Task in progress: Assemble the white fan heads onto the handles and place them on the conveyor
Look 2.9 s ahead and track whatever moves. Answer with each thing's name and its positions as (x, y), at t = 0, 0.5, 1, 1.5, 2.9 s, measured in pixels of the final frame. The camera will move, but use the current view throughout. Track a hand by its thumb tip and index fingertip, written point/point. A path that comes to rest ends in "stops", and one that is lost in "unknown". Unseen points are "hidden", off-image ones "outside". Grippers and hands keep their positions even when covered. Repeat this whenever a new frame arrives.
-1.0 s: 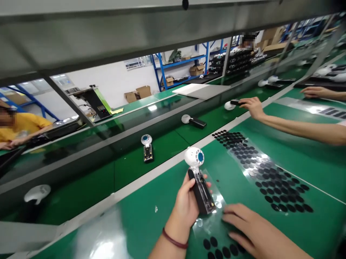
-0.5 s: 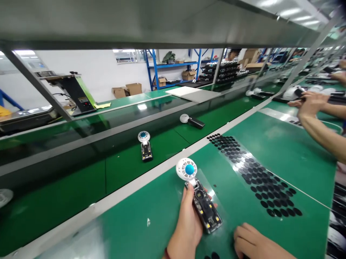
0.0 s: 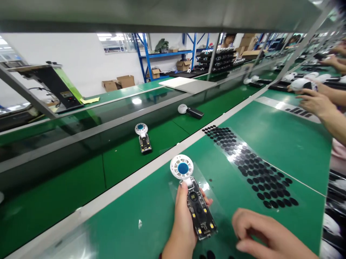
handheld fan with white head and black handle: (193, 196) (193, 189) (193, 189) (194, 188) (172, 167)
handheld fan with white head and black handle: (143, 138) (143, 138) (143, 138) (143, 138) (174, 118)
left hand: (184, 183)/(196, 188) (188, 180)/(191, 178) (189, 180)/(192, 177) (190, 180)/(193, 178) (177, 169)/(165, 166)

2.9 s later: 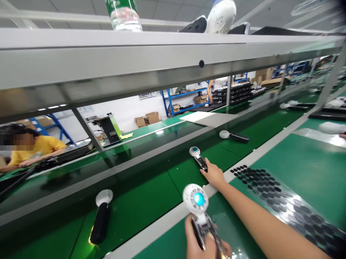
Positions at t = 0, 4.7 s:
handheld fan with white head and black handle: (202, 218) (159, 201)
handheld fan with white head and black handle: (198, 158) (197, 150)
left hand: (208, 223)/(193, 214) (158, 202)/(151, 198)
right hand: (201, 167)/(203, 161) (203, 151)/(205, 148)

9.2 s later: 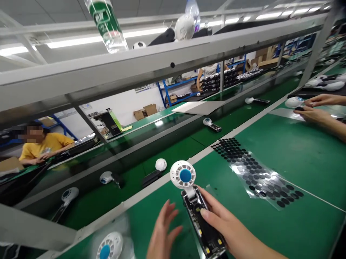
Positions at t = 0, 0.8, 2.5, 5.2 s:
handheld fan with white head and black handle: (196, 207) (230, 177) stops
handheld fan with white head and black handle: (155, 173) (167, 164) (186, 199) (156, 149)
left hand: (148, 217)/(162, 205) (169, 176)/(165, 175) (184, 202)/(196, 199) (164, 151)/(161, 150)
right hand: (202, 206)/(192, 187) (228, 183)/(230, 168) (214, 228)/(214, 229) unknown

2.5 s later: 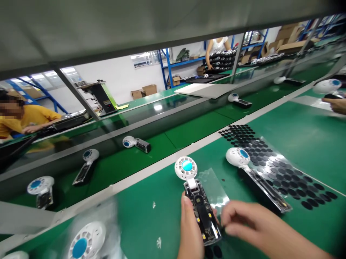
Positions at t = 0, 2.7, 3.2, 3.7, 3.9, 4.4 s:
handheld fan with white head and black handle: (197, 199) (155, 124) (159, 131) stops
handheld fan with white head and black handle: (136, 144) (136, 144) (150, 150) (175, 162) (180, 196) (185, 197)
left hand: (186, 194)/(199, 190) (163, 133)/(159, 131) unknown

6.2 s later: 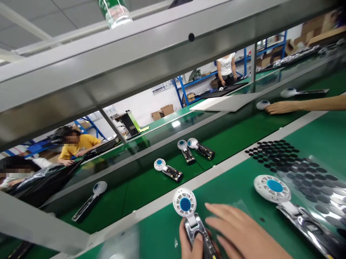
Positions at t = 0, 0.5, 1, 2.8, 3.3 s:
handheld fan with white head and black handle: (192, 220) (169, 197) (157, 170) (213, 153) (213, 153)
handheld fan with white head and black handle: (186, 151) (188, 146) (191, 143) (213, 240) (210, 233)
right hand: (218, 235)/(205, 223) (191, 155)/(193, 150) (194, 151)/(195, 147) outside (224, 233)/(219, 245)

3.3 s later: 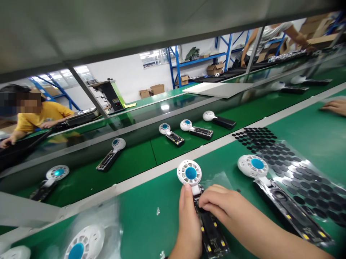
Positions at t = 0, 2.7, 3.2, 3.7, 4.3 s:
handheld fan with white head and black handle: (200, 205) (229, 189) (224, 237) (219, 233) (216, 218)
left hand: (189, 181)/(199, 182) (211, 167)/(212, 166) (203, 194)/(207, 194) (198, 195)/(212, 200) (198, 194)/(204, 187)
right hand: (205, 203)/(200, 213) (231, 208)/(227, 179) unknown

